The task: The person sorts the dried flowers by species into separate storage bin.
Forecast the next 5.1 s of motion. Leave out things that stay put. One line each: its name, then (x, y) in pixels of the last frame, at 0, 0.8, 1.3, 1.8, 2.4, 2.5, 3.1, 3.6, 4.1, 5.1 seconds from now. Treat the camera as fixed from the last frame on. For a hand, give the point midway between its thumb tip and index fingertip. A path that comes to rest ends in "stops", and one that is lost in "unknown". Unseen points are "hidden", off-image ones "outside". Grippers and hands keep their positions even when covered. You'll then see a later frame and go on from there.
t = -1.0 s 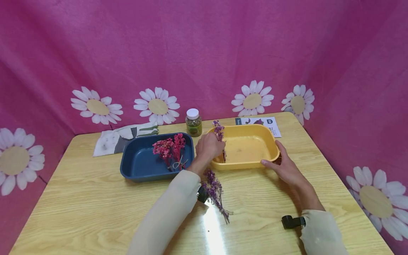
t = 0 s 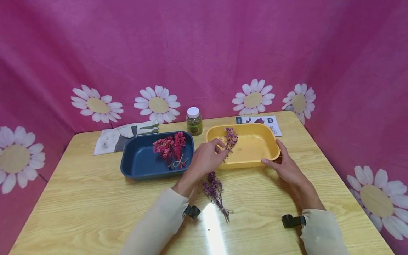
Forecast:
branching purple dried flower sprig: (213, 189) (213, 189) (212, 185) (210, 187) (209, 187) (209, 186) (212, 188) (213, 195) (206, 194) (217, 148)
small purple dried flower sprig with twine: hidden hidden hidden hidden hidden hidden hidden (221, 196) (228, 212) (228, 212)
left hand: (228, 148) (222, 174) (225, 197) (216, 203) (210, 206) (208, 207) (207, 202) (203, 202) (197, 200) (220, 158)

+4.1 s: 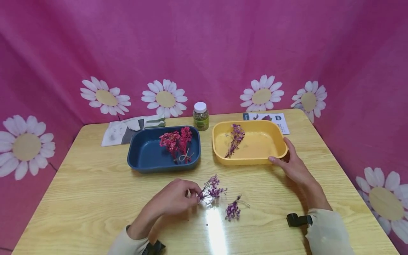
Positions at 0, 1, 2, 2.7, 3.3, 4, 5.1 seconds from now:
branching purple dried flower sprig: (211, 190) (224, 145) (237, 135) (241, 137) (248, 144) stops
small purple dried flower sprig with twine: (233, 209) (233, 209) (233, 209) (233, 209) (233, 209) (233, 210) (223, 197)
left hand: (202, 196) (226, 155) (238, 141) (239, 143) (243, 154) (240, 195) (225, 186)

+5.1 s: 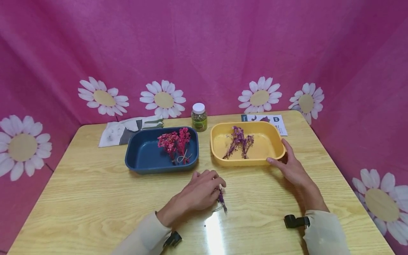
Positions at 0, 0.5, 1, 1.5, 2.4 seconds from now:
small purple dried flower sprig with twine: (221, 198) (221, 194) (221, 191) (224, 165) (237, 137)
left hand: (223, 187) (222, 193) (221, 191) (228, 164) (239, 138)

